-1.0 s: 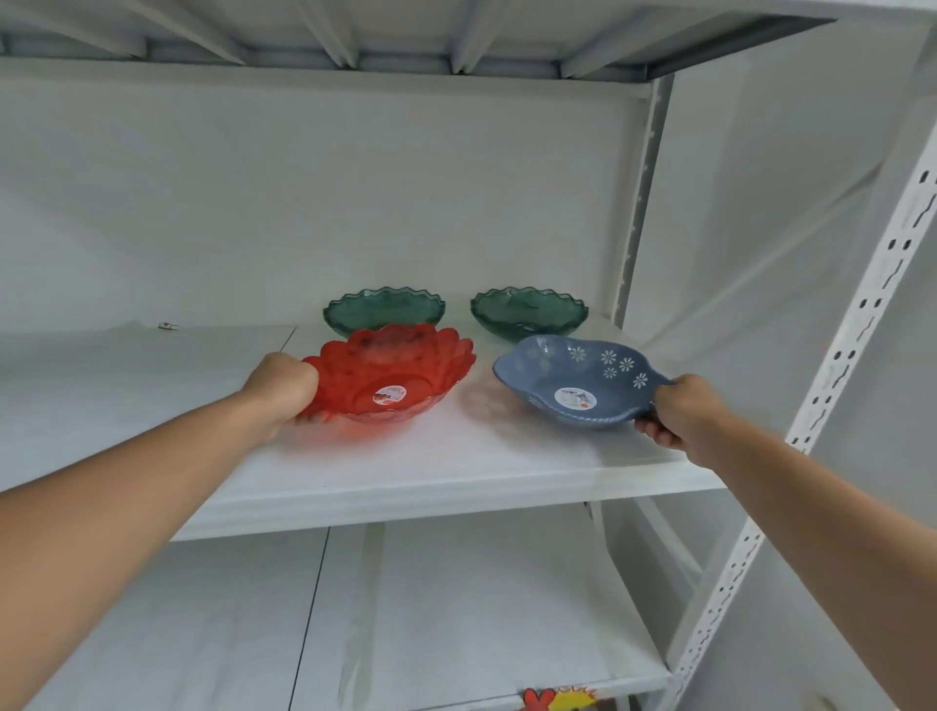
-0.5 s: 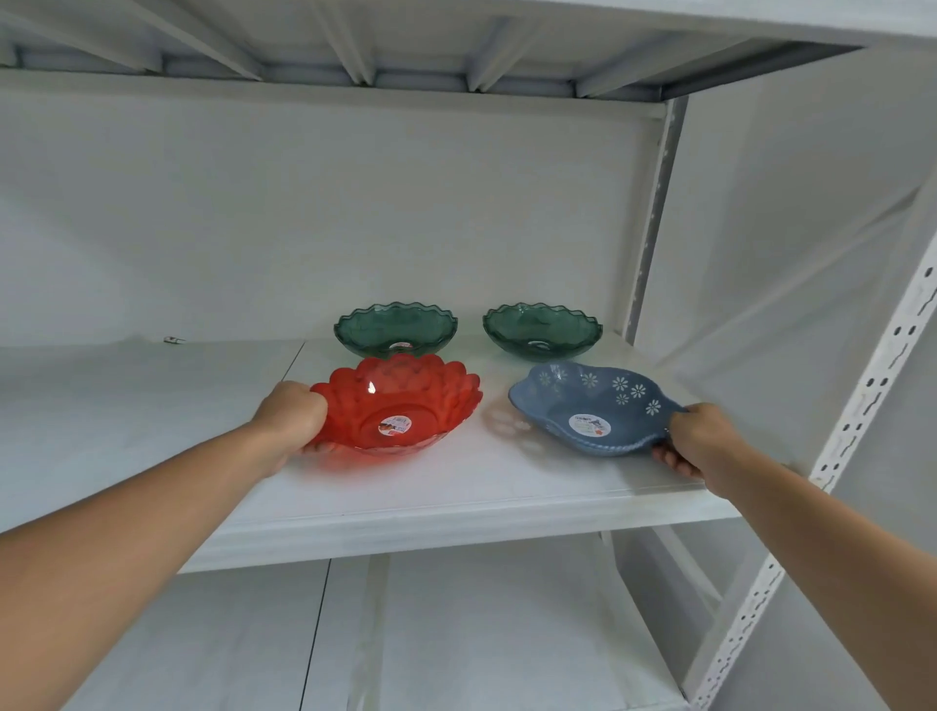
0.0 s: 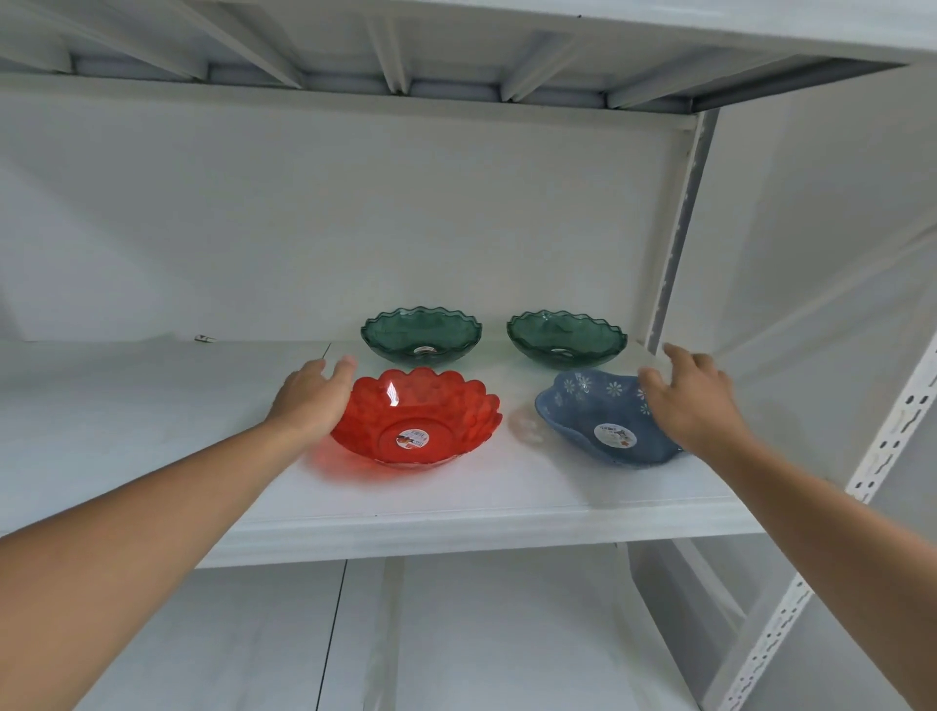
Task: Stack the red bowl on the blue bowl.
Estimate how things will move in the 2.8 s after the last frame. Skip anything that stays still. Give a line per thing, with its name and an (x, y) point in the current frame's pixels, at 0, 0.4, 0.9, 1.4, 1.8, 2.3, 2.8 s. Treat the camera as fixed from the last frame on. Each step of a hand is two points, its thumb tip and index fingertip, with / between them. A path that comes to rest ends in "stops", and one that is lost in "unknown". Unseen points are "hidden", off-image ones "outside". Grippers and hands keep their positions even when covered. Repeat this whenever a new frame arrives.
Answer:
red scalloped bowl: (414, 419) (414, 419) (414, 419) (414, 416) (468, 369) (623, 378) (619, 413)
left hand: (346, 354)/(328, 373) (341, 341)/(338, 339) (325, 366)/(323, 367) (324, 405)/(337, 432) (378, 355)/(396, 384) (531, 359)/(547, 391) (528, 382)/(534, 409)
right hand: (651, 373)/(668, 349) (494, 376)/(504, 363) (480, 387)/(492, 376) (497, 411)/(493, 432) (560, 368)/(549, 394) (724, 378)/(710, 402) (706, 415)/(711, 434)

